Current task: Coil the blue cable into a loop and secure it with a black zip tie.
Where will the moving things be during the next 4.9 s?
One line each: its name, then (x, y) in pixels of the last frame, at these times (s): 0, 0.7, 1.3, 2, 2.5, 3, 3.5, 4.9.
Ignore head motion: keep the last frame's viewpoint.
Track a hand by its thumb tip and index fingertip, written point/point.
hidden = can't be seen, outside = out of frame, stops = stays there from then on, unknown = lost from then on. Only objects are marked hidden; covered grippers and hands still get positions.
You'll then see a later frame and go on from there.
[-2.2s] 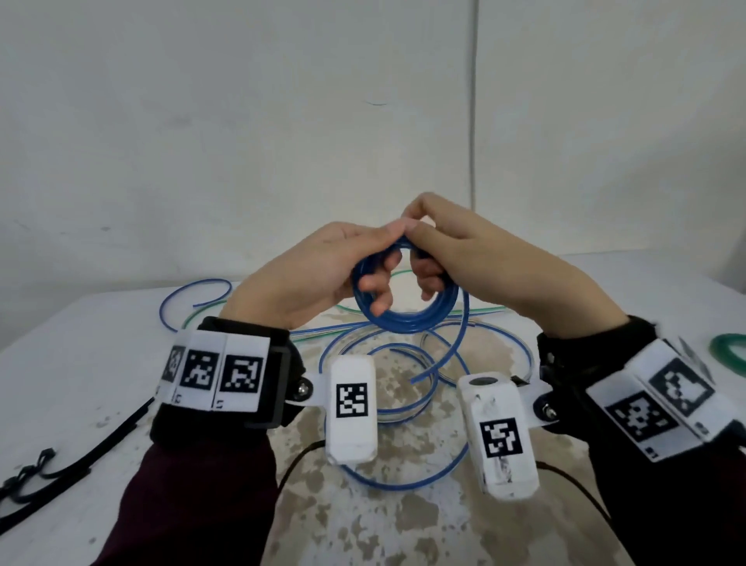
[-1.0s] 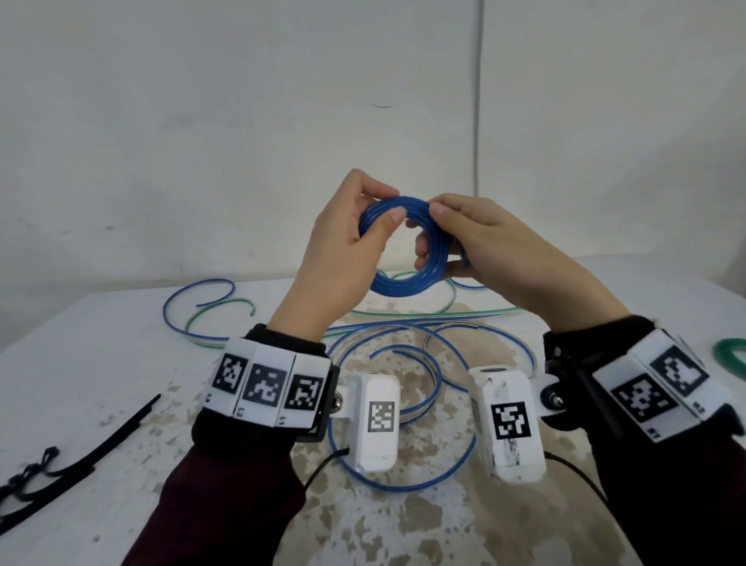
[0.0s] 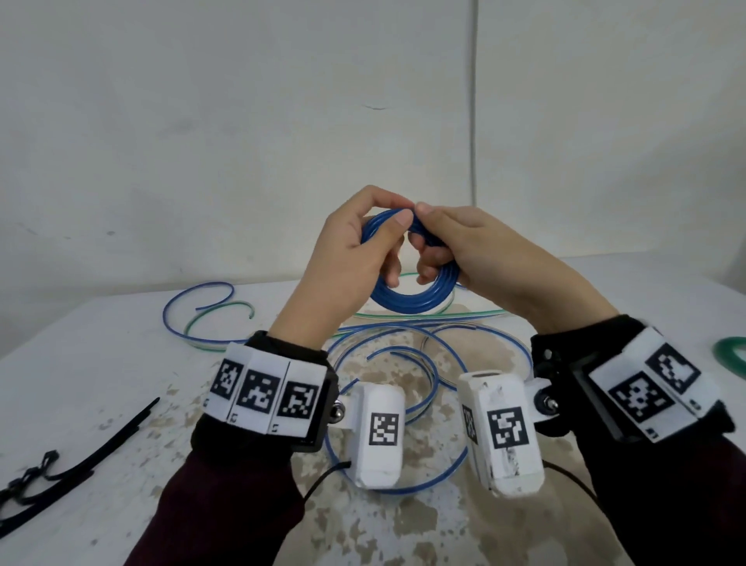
blue cable: (409, 260) (356, 291) (157, 417) (213, 319) (359, 317) (354, 282) stops
black zip tie: hidden hidden (124, 432) (186, 231) (305, 236) (359, 273) (363, 266) (362, 230)
left hand: (402, 213)/(409, 213) (298, 224)/(330, 266) (76, 442)/(91, 434) (179, 262)/(181, 266) (292, 201)/(288, 178) (333, 216)/(339, 220) (347, 218)/(346, 237) (338, 219)/(364, 205)
right hand: (415, 203)/(411, 244) (362, 228)/(364, 275) (164, 331)/(169, 393) (219, 248)/(217, 301) (346, 246)/(364, 296) (347, 219)/(364, 267) (353, 217)/(367, 262) (348, 224)/(381, 260)

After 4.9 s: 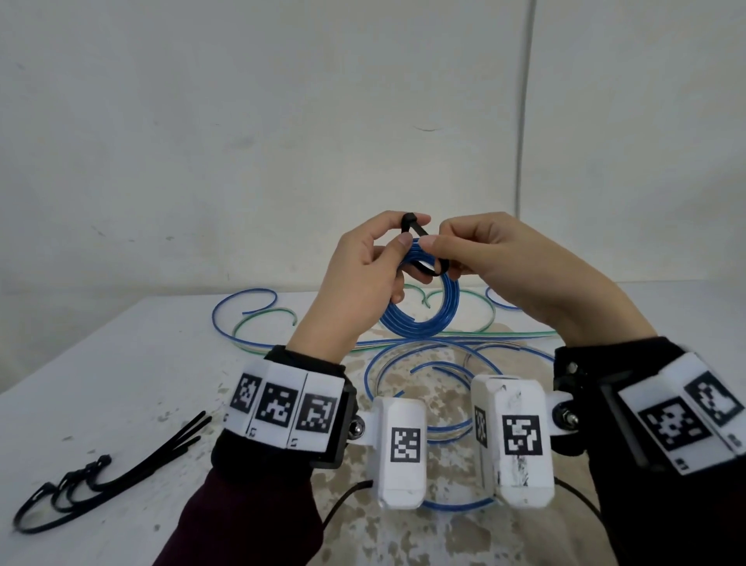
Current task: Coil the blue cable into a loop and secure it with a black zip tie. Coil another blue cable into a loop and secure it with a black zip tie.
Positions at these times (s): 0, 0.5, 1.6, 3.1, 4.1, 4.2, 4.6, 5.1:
blue cable: (418, 289) (414, 296) (422, 304) (446, 292) outside outside outside outside
black zip tie: (427, 245) (428, 247) (440, 214) (453, 215) outside outside outside outside
left hand: (404, 233)/(429, 221) (411, 236)/(444, 233) (416, 241)/(446, 249) (426, 243)/(451, 237) (629, 348)/(644, 348) (624, 353)/(640, 352) (614, 357)/(632, 356) (616, 356)/(634, 358)
right hand: (416, 239)/(444, 274) (421, 211)/(425, 229) (426, 214)/(438, 229) (472, 267)/(460, 260) outside outside outside outside

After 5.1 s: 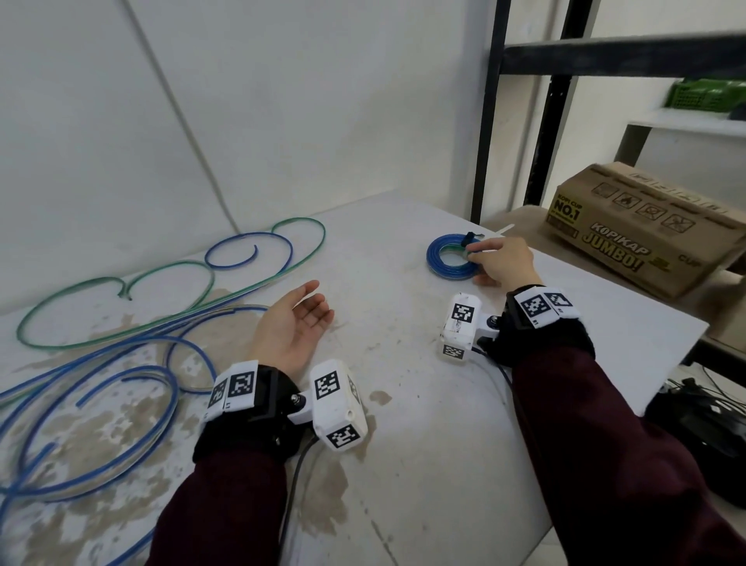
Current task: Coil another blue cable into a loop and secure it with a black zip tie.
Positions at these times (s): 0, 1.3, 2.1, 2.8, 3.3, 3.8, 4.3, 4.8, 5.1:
black zip tie: (470, 239) (451, 243) hidden hidden hidden hidden hidden hidden hidden
blue cable: (91, 432) (155, 413) (56, 411) (1, 391) outside outside outside outside outside
left hand: (308, 289)/(318, 286) (186, 266)/(204, 287) outside outside outside outside outside outside outside
right hand: (469, 254)/(466, 249) (253, 300)/(246, 307) outside outside outside outside outside outside outside

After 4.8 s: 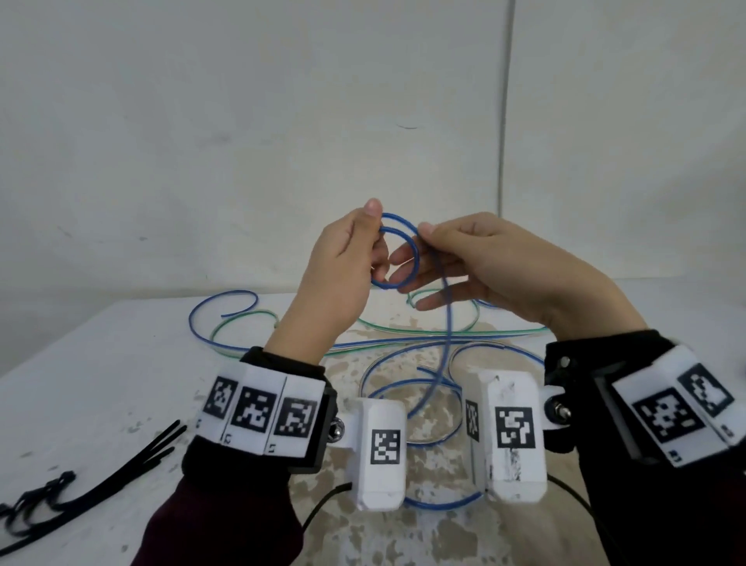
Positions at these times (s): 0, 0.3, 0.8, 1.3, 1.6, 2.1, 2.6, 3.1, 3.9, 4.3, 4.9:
blue cable: (420, 333) (416, 323) (435, 340) (416, 325) (420, 332) (429, 334) (422, 328) (411, 305) (398, 285) (396, 306) (400, 290)
left hand: (374, 198)/(375, 245) (374, 191)/(378, 244) (401, 242)/(424, 271) (367, 218)/(370, 241) (388, 224)/(394, 255) (390, 216)/(392, 251) (385, 218)/(377, 251) (354, 185)/(356, 227) (345, 181)/(354, 219) (372, 208)/(369, 250) (371, 187)/(366, 235)
right hand: (416, 225)/(393, 266) (412, 203)/(416, 237) (410, 225)/(430, 266) (415, 213)/(402, 248) (400, 221)/(403, 259) (399, 213)/(406, 259) (405, 213)/(397, 250) (394, 269)/(385, 243) (412, 196)/(411, 227) (396, 211)/(392, 246) (398, 194)/(383, 244)

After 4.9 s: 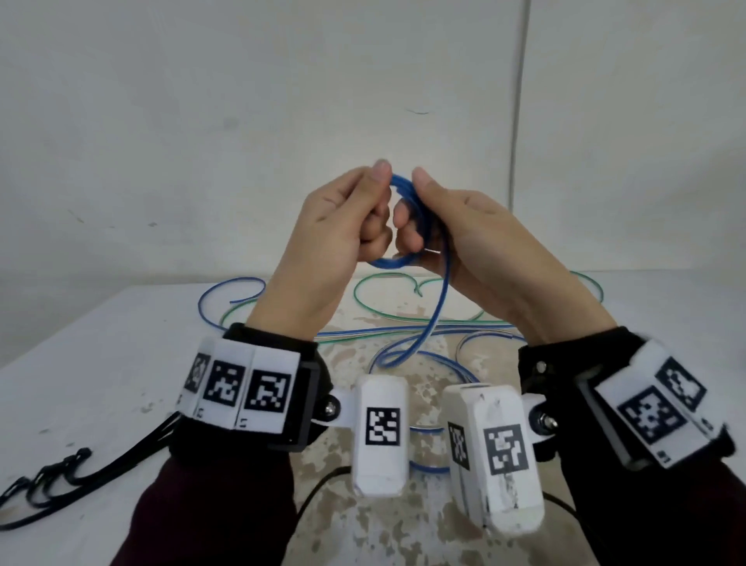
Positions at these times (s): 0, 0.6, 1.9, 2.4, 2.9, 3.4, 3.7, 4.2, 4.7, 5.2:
blue cable: (410, 274) (411, 275) (419, 272) (404, 269) (420, 287) (419, 282) (425, 263) (413, 250) (428, 279) (414, 248)
left hand: (382, 169)/(377, 217) (378, 170)/(360, 218) (392, 177)/(383, 224) (375, 174)/(362, 219) (404, 195)/(387, 237) (398, 188)/(386, 233) (393, 171)/(387, 222) (378, 167)/(383, 212) (405, 227)/(422, 227) (380, 182)/(389, 178)
right hand: (410, 177)/(394, 227) (414, 182)/(396, 230) (428, 180)/(405, 220) (418, 194)/(395, 225) (421, 194)/(416, 234) (419, 191)/(407, 232) (435, 173)/(414, 213) (439, 181)/(409, 203) (429, 199)/(431, 220) (440, 182)/(412, 205)

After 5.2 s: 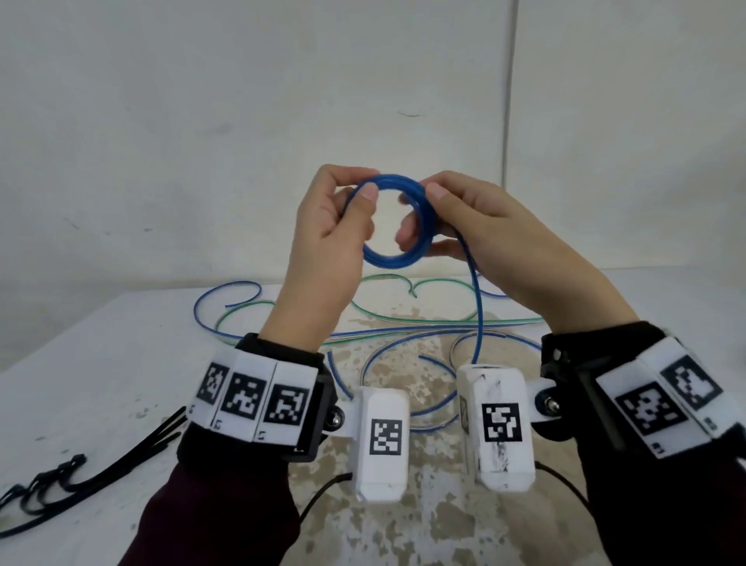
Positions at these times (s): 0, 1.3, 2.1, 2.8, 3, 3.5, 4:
blue cable: (402, 251) (412, 259) (401, 263) (405, 249) (431, 269) (416, 262) (416, 257)
left hand: (368, 186)/(376, 182) (392, 212)/(398, 198) (376, 198)/(395, 184) (373, 193)/(388, 173) (411, 218)/(431, 212) (393, 207)/(406, 192) (383, 210)/(405, 218)
right hand: (427, 186)/(400, 208) (434, 192)/(419, 225) (418, 196)/(404, 240) (437, 182)/(419, 221) (429, 195)/(432, 237) (437, 196)/(413, 227) (431, 192)/(415, 226)

